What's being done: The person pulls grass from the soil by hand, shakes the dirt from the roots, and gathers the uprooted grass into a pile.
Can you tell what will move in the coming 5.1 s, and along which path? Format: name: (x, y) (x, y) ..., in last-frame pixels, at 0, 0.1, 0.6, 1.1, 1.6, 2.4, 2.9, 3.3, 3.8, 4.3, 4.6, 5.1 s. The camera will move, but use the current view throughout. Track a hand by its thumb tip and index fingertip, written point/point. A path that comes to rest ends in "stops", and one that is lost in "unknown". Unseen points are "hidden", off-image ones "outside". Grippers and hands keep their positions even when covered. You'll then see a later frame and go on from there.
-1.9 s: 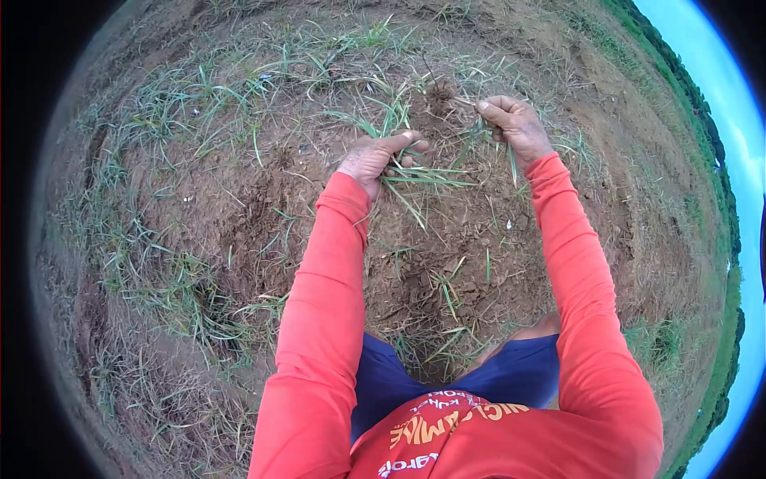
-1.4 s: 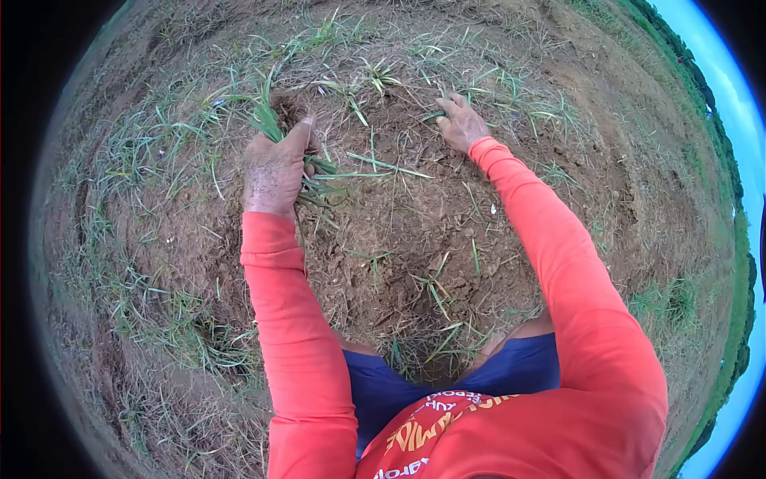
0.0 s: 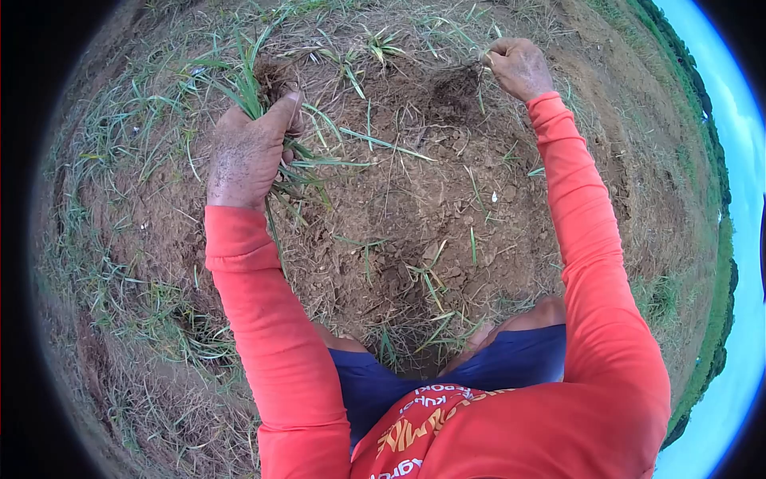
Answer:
bundle of grass with roots: (266, 105) (267, 105) (274, 102) (277, 102) (285, 102) (425, 116) (394, 140) (414, 123) (398, 129) (351, 122) (188, 122) (148, 147)
grass clump with muddy roots: (464, 79) (466, 73) (487, 35) (467, 66) (507, 76) (504, 115) (458, 141) (479, 120) hidden hidden hidden hidden
left hand: (296, 92)/(291, 122) (296, 91)/(291, 121) (303, 94)/(296, 121) (309, 98)/(301, 123) (318, 102)/(305, 122) (461, 130)/(446, 119) (389, 101)/(402, 110) (439, 125)/(435, 133) (389, 106)/(405, 115) (386, 120)/(379, 114) (229, 113)/(215, 104) (177, 131)/(168, 124)
right hand: (486, 56)/(488, 56) (488, 46)/(494, 47) (516, 34)/(517, 35) (491, 62)/(498, 63) (523, 80)/(530, 81) (503, 104)/(495, 102) (448, 159)/(430, 142) (478, 135)/(467, 107) (487, 143)/(484, 73) (391, 160)/(380, 140) (368, 134)/(361, 127) (342, 71)/(348, 59)

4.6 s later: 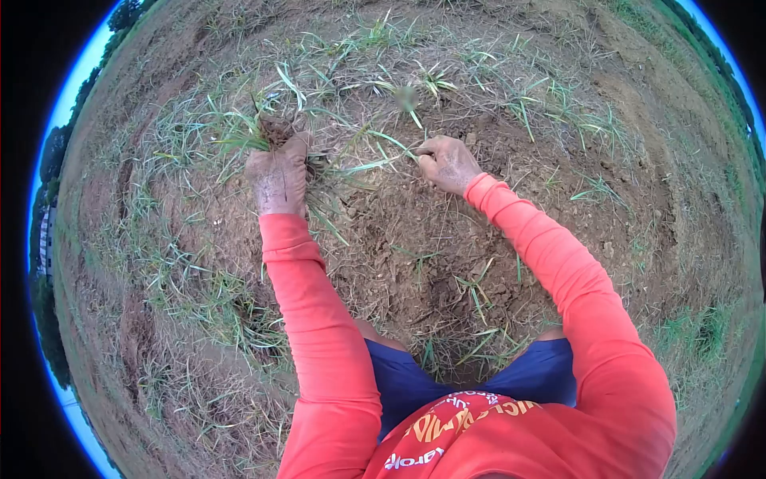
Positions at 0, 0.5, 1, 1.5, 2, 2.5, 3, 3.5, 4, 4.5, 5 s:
bundle of grass with roots: (275, 138) (240, 152) (235, 158) (238, 156) (218, 170) (214, 170) (251, 148) (267, 138) (409, 153) (320, 155) (142, 305)
grass tuft with dirty roots: (433, 81) (433, 81) (433, 81) (419, 37) (440, 79) (441, 79) (458, 90) (483, 26) (494, 67) hidden hidden
left hand: (309, 134)/(297, 126) (267, 143)/(258, 137) (259, 152)/(255, 159) (264, 146)/(259, 179) (242, 160)/(235, 157) (233, 156)/(234, 177) (265, 137)/(261, 154) (291, 134)/(284, 149) (427, 135)/(432, 137) (350, 158)/(349, 139) (167, 309)/(152, 311)
right hand: (424, 159)/(418, 153) (401, 104)/(407, 93) (403, 82)/(407, 78) (395, 47)/(406, 43) (418, 82)/(426, 73) (428, 90)/(432, 85) (435, 95)/(444, 94) (466, 37)/(468, 43) (489, 109)/(489, 104) (522, 233)/(516, 226) (537, 244)/(535, 244)

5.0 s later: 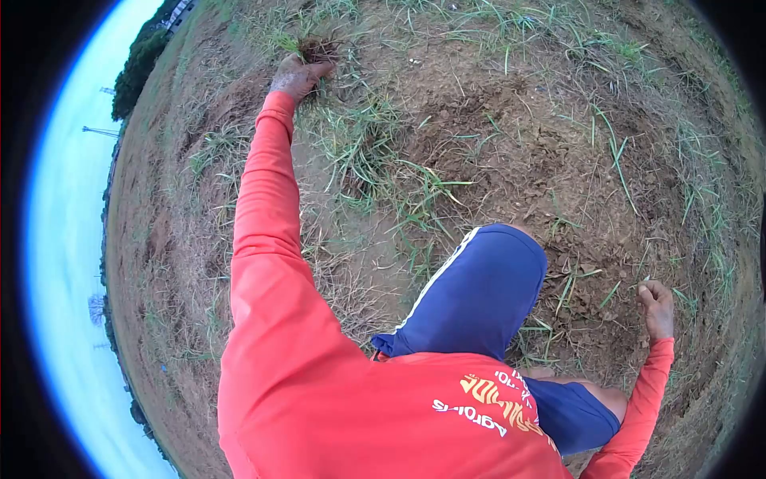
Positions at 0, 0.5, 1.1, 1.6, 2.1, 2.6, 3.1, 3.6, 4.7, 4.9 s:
small bunch of grass blades: hidden hidden hidden hidden hidden hidden (609, 121) (609, 121) (601, 116) (616, 104)
left hand: (332, 69)/(309, 64) (402, 98)/(397, 95) (482, 66)/(476, 65) (478, 53)/(469, 56) (442, 44)/(441, 50) (344, 71)/(337, 69) (592, 116)/(591, 107) (596, 118)/(578, 106) (586, 111)/(576, 107) (598, 92)/(585, 92)
right hand: (642, 287)/(639, 288) (640, 290)/(642, 285) (633, 286)/(649, 269) (634, 287)/(649, 269) (636, 281)/(648, 269) (638, 285)/(650, 273) (651, 299)/(661, 282) (653, 332)/(654, 319) (653, 336)/(656, 321) (654, 329)/(654, 316)

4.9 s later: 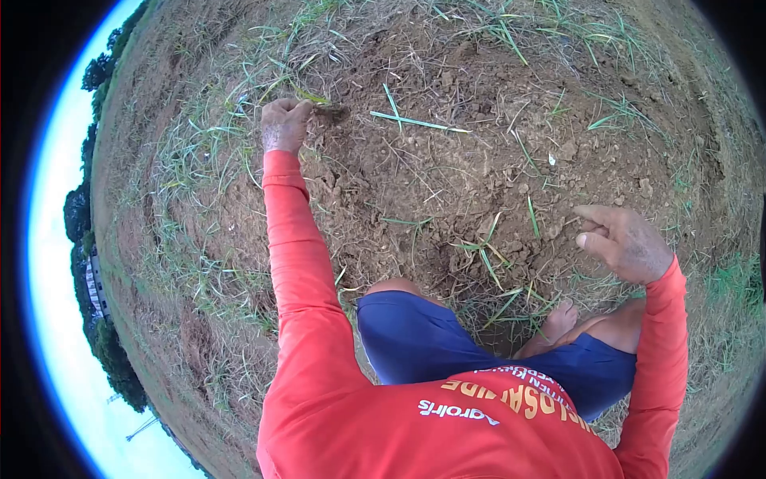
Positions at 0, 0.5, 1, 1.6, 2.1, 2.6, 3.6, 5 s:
small bunch of grass blades: (316, 104) (309, 107) (313, 101) (318, 95) (359, 127) (452, 152) (499, 177) (500, 176)
left hand: (309, 105)/(305, 117) (300, 90)/(293, 96) (336, 107)/(324, 105) (303, 95)/(295, 101) (340, 78)/(333, 91) (445, 143)/(434, 143) (480, 178)/(472, 159) (482, 177)/(469, 162)
right hand: (588, 241)/(583, 213) (587, 238)/(579, 208) (595, 245)/(588, 215) (601, 239)/(596, 212) (571, 141)/(573, 121) (557, 116)/(557, 108) (619, 122)/(622, 107) (645, 140)/(635, 121)

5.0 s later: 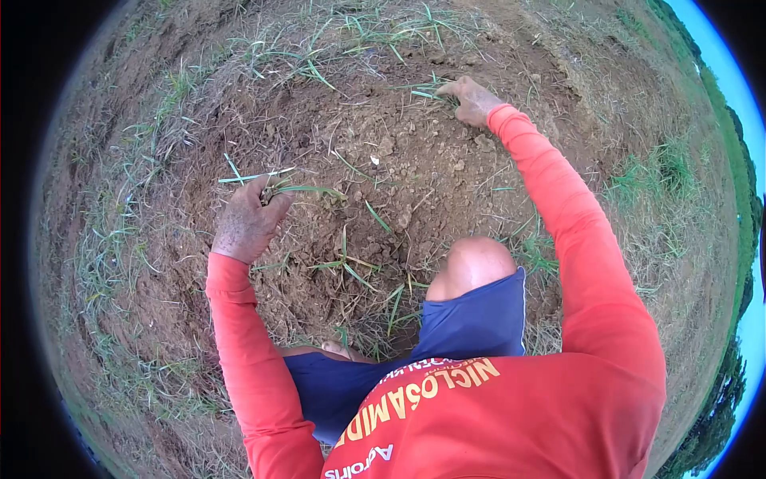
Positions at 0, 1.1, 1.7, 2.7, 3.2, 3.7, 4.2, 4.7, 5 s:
small bunch of grass blades: (278, 188) (255, 207) (366, 187) (318, 193) (308, 198) (309, 190) (296, 195) (285, 190) (273, 189)
small green grass tuft: (436, 92) (445, 85) (375, 177) hidden hidden hidden hidden hidden hidden
left hand: (286, 197)/(279, 190) (267, 213)/(257, 207) (376, 195)/(359, 176) (341, 190)/(324, 196) (330, 195)/(315, 195) (328, 189)/(315, 194) (319, 193)/(305, 199) (303, 191)/(296, 191) (289, 192)/(285, 192)
right hand: (461, 101)/(445, 90) (452, 89)/(452, 86) (390, 170)/(386, 168) (536, 124)/(537, 125) (540, 120)/(542, 121) (556, 124)/(557, 125) (545, 116)/(546, 117) (553, 195)/(551, 195) (539, 221)/(537, 216)

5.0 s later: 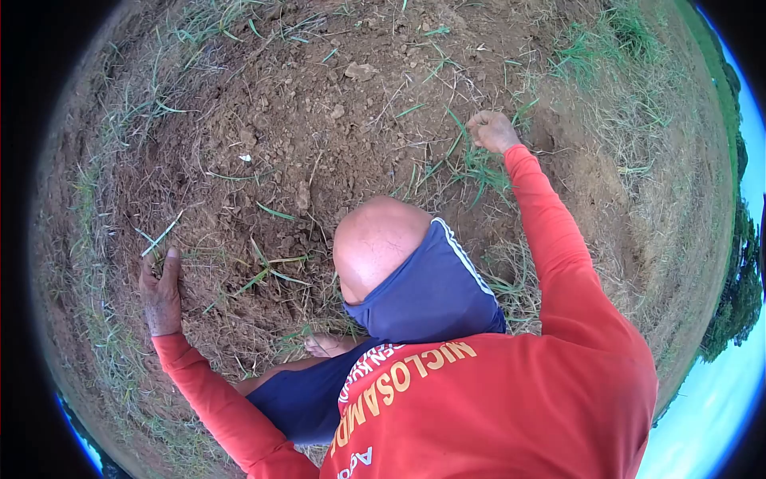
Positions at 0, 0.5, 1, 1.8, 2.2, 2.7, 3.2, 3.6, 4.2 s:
small bunch of grass blades: (159, 257) (158, 272) (161, 263) (228, 200) (228, 239) (145, 301) (164, 318) (198, 366) (235, 392)
thin grass sprig: hidden hidden hidden outside outside (201, 18) (190, 13) (172, 49) (173, 56)
left hand: (171, 252)/(172, 250) (170, 262)/(169, 261) (173, 254)/(173, 255) (232, 198)/(233, 205) (231, 235)/(235, 244) (145, 282)/(154, 287) (163, 302)/(172, 306) (197, 352)/(206, 353) (233, 378)/(242, 379)
right hand: (474, 129)/(470, 124) (445, 63)/(449, 60) (479, 43)/(478, 44) (212, 48)/(211, 46) (218, 32)/(221, 28) (214, 18)/(217, 13) (218, 13)/(223, 10) (217, 49)/(220, 49) (200, 45)/(204, 44)

